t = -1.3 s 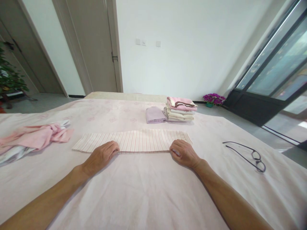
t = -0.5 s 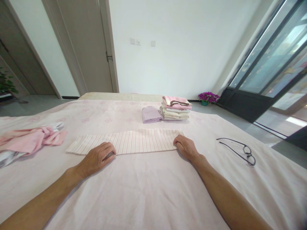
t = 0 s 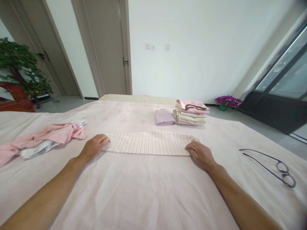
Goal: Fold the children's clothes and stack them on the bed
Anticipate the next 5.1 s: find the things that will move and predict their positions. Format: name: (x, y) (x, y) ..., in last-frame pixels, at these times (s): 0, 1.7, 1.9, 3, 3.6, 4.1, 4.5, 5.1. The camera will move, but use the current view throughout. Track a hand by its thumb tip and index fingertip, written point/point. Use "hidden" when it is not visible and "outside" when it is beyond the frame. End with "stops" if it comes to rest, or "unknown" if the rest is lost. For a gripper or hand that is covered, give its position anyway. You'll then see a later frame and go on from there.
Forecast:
left hand: (108, 139)/(109, 143) (164, 133)/(154, 134) (165, 133)/(156, 135) (162, 131)/(162, 128) (162, 148)/(165, 139) (120, 145)/(123, 136) (114, 145)/(116, 136) (99, 138)/(96, 136)
right hand: (190, 148)/(187, 151) (184, 149)/(178, 149) (184, 149)/(179, 148) (180, 146)/(182, 137) (182, 145)/(184, 137) (182, 145)/(184, 136) (182, 145)/(183, 137) (134, 159)/(133, 146)

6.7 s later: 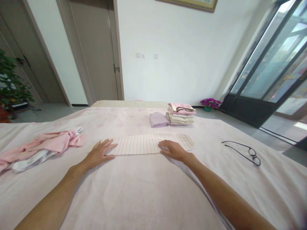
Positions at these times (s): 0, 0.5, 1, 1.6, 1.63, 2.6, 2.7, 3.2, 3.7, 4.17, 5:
cream striped children's pants: (135, 145) (136, 143) (136, 144) (135, 144) (135, 144) (145, 145) (144, 145) (144, 145) (143, 146) (141, 145) (148, 143)
left hand: (115, 155)/(117, 145) (115, 152)/(116, 150) (110, 146)/(111, 146) (150, 134)/(154, 131) (154, 136)/(159, 133) (132, 149)/(133, 140) (123, 148)/(124, 139) (116, 146)/(115, 137) (112, 144)/(110, 138) (119, 144)/(121, 141) (149, 145)/(148, 140)
right hand: (161, 151)/(158, 146) (165, 144)/(164, 146) (160, 141)/(160, 140) (155, 143)/(155, 132) (155, 142)/(155, 132) (178, 128)/(179, 130) (178, 129)/(179, 130) (177, 129)/(178, 130) (171, 131)/(172, 132) (154, 142)/(152, 131) (154, 146)/(153, 145)

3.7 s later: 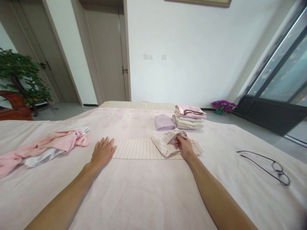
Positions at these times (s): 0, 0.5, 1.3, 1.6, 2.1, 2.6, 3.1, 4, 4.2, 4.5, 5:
left hand: (115, 146)/(113, 140) (121, 147)/(124, 144) (152, 150)/(152, 144) (129, 133)/(129, 135) (107, 139)/(106, 134) (106, 138)/(106, 134) (109, 138)/(110, 136) (124, 147)/(125, 139) (121, 145)/(122, 139) (120, 143)/(123, 141) (120, 142)/(121, 141)
right hand: (177, 135)/(178, 137) (158, 147)/(156, 135) (158, 151)/(157, 150) (159, 150)/(156, 143) (160, 154)/(155, 152) (160, 156)/(153, 154) (157, 158)/(155, 157) (184, 144)/(182, 143) (186, 143)/(184, 143) (178, 142)/(176, 141) (163, 138)/(163, 139)

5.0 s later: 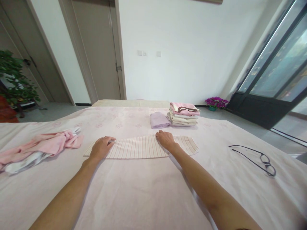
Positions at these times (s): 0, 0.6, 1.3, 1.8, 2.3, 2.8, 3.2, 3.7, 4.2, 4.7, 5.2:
left hand: (113, 142)/(115, 141) (111, 140)/(111, 141) (108, 140)/(109, 137) (108, 141)/(109, 137) (135, 156)/(139, 145) (135, 166)/(142, 153) (134, 161)/(138, 158) (132, 156)/(133, 157) (133, 155)/(132, 157) stops
right hand: (158, 136)/(158, 137) (158, 134)/(159, 135) (151, 155)/(146, 147) (146, 163)/(140, 151) (149, 161)/(142, 155) (176, 143)/(176, 135) (177, 142)/(175, 138) (174, 154)/(174, 157) (175, 155)/(175, 158) (177, 157)/(176, 158) (172, 157)/(170, 157)

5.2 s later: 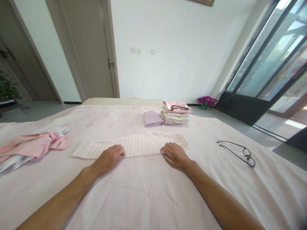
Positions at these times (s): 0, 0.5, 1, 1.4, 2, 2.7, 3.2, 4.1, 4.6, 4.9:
cream striped children's pants: (132, 146) (132, 145) (132, 145) (132, 145) (132, 146) (130, 146) (132, 146) (139, 145) (133, 144) (142, 141)
left hand: (123, 154)/(122, 158) (124, 154)/(123, 157) (123, 155)/(123, 158) (123, 155)/(123, 158) (115, 144)/(117, 145) (106, 143)/(105, 140) (89, 144)/(80, 144) (118, 150)/(120, 144) (117, 147)/(117, 147) (121, 149)/(120, 148)
right hand: (165, 154)/(163, 154) (162, 153)/(162, 156) (163, 154)/(163, 157) (163, 155)/(162, 157) (167, 147)/(165, 139) (172, 146)/(171, 138) (171, 145)/(171, 138) (172, 145)/(169, 141) (139, 143)/(137, 140) (120, 139)/(123, 136)

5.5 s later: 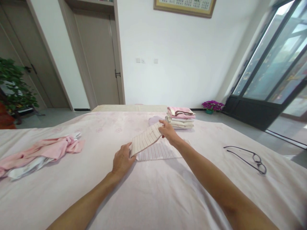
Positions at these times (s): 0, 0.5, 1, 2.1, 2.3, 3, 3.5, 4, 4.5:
cream striped children's pants: (150, 144) (164, 144) (166, 149) (166, 150) (165, 149) (131, 153) stops
left hand: (133, 154)/(132, 143) (142, 155)/(146, 144) (147, 155)/(153, 153) (150, 143)/(147, 145) (148, 141)/(146, 145) (109, 147)/(107, 143) (123, 154)/(122, 146) (121, 155)/(121, 146) (121, 156)/(120, 146)
right hand: (159, 129)/(158, 121) (180, 129)/(178, 122) (188, 145)/(185, 137) (185, 143)/(189, 145) (185, 144)/(188, 146) (153, 149)/(156, 141) (148, 145)/(151, 144) (151, 144)/(154, 145) (142, 154)/(141, 143)

